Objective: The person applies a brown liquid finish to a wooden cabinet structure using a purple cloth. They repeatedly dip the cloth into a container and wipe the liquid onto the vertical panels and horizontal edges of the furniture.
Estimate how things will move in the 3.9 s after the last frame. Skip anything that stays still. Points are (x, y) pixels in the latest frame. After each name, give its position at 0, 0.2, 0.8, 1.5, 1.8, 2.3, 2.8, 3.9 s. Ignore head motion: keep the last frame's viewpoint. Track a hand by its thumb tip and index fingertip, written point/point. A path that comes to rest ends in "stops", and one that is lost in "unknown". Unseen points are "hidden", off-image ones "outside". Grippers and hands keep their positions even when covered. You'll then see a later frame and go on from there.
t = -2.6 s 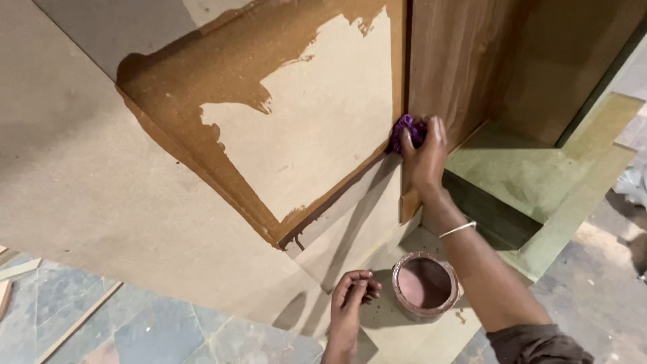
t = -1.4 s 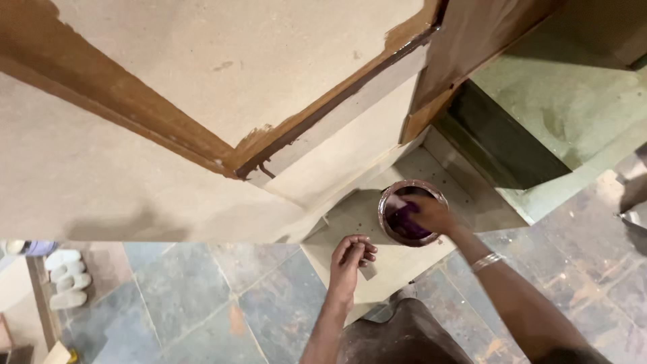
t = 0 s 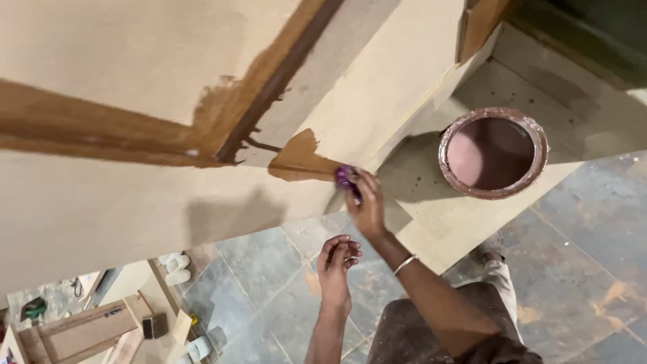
purple cloth: (347, 179) (370, 168) (424, 115) (482, 141) (484, 157) (598, 154) (449, 94) (440, 82)
open can of brown finish: (492, 154) (492, 154) (492, 154) (492, 154) (494, 151) (531, 145) (516, 152) (516, 152)
left hand: (344, 245)/(348, 239) (352, 244)/(358, 238) (362, 231)/(368, 227) (455, 183)/(434, 170) (472, 181)/(446, 157) (514, 174)/(473, 155) (408, 180)/(412, 177) (388, 190)/(401, 191)
right hand: (348, 187)/(347, 173) (375, 175)/(374, 165) (421, 113)/(428, 108) (491, 147)/(486, 115) (488, 163)/(477, 142) (621, 146)/(605, 133) (450, 91)/(465, 71) (439, 76)/(455, 62)

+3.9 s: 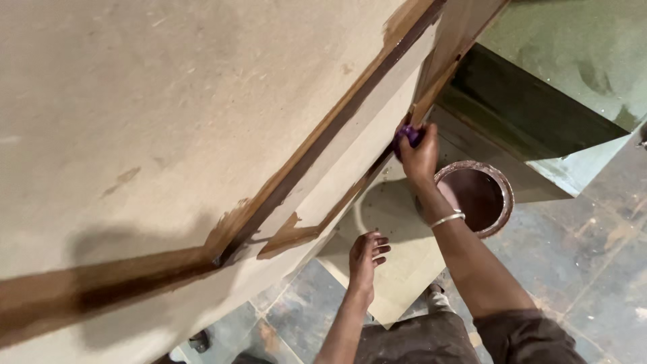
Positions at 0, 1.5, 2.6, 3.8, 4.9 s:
purple cloth: (406, 140) (424, 107) (289, 222) (377, 144) (341, 216)
left hand: (370, 234)/(379, 233) (365, 245)/(375, 240) (328, 281)/(335, 274) (341, 280)/(346, 275) (338, 291)/(352, 290)
right hand: (405, 134)/(417, 124) (435, 87)/(438, 82) (287, 232)/(297, 205) (376, 166)/(380, 141) (342, 228)/(343, 213)

